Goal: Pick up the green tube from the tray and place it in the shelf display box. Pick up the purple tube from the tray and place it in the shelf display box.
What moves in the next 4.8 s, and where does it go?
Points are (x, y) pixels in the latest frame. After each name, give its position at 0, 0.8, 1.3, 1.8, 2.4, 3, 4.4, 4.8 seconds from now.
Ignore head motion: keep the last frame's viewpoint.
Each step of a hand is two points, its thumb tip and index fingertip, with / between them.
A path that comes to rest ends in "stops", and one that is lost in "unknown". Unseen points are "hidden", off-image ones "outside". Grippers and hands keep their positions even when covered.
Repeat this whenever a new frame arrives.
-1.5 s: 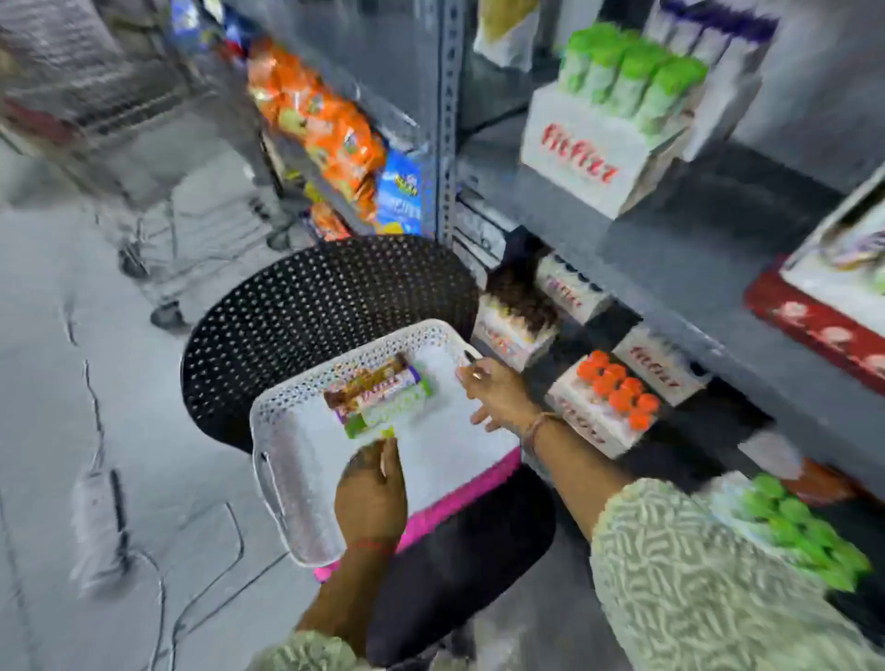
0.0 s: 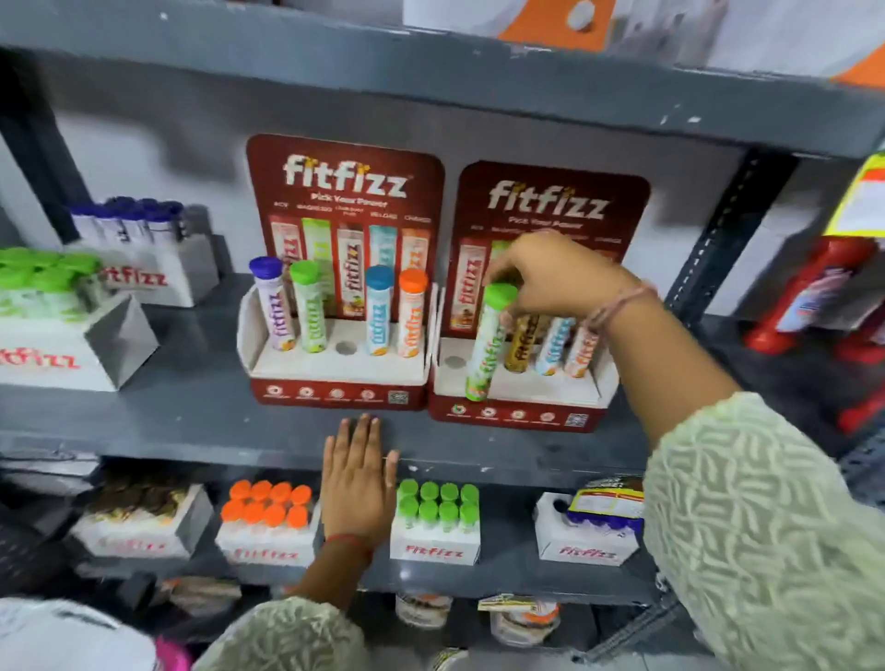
purple fitfizz tube: outside outside outside outside outside (478, 311) (467, 328) (414, 328)
left hand: (390, 440)/(368, 432) (393, 440)/(371, 432) (143, 616)/(109, 597) outside outside (392, 424)/(374, 419) (395, 438)/(373, 421) (306, 476)/(283, 447)
right hand: (499, 313)/(484, 283) (501, 300)/(507, 280) (224, 510)/(229, 495) outside (104, 640)/(87, 619) (486, 285)/(456, 273) (467, 291)/(446, 275) (376, 329)/(370, 282)

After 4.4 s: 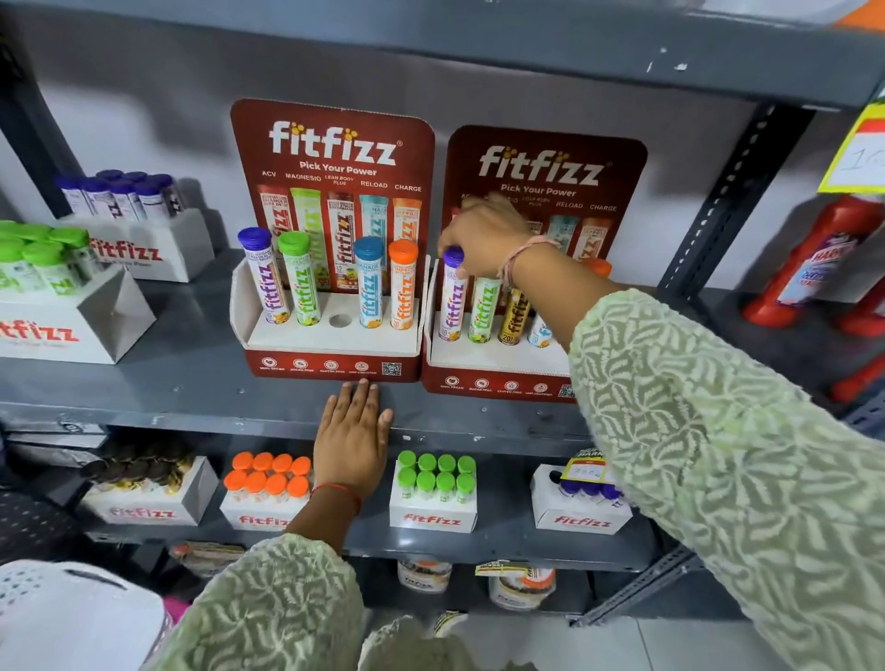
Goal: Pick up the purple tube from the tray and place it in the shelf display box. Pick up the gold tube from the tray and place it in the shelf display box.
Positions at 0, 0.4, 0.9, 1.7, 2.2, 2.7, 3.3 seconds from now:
purple fitfizz tube: (452, 293) (391, 288) stops
gold fitfizz tube: outside outside outside (109, 566) (312, 270) (324, 276) (328, 281)
left hand: (388, 408)/(368, 393) (300, 444)/(278, 417) outside outside (295, 385)/(281, 376) (310, 393)/(290, 371) (309, 397)/(291, 370)
right hand: (459, 261)/(437, 245) (365, 298)/(358, 251) (57, 638)/(54, 631) (109, 547)/(99, 529) (317, 224)/(305, 219) (306, 237)/(344, 228) (317, 249)/(327, 227)

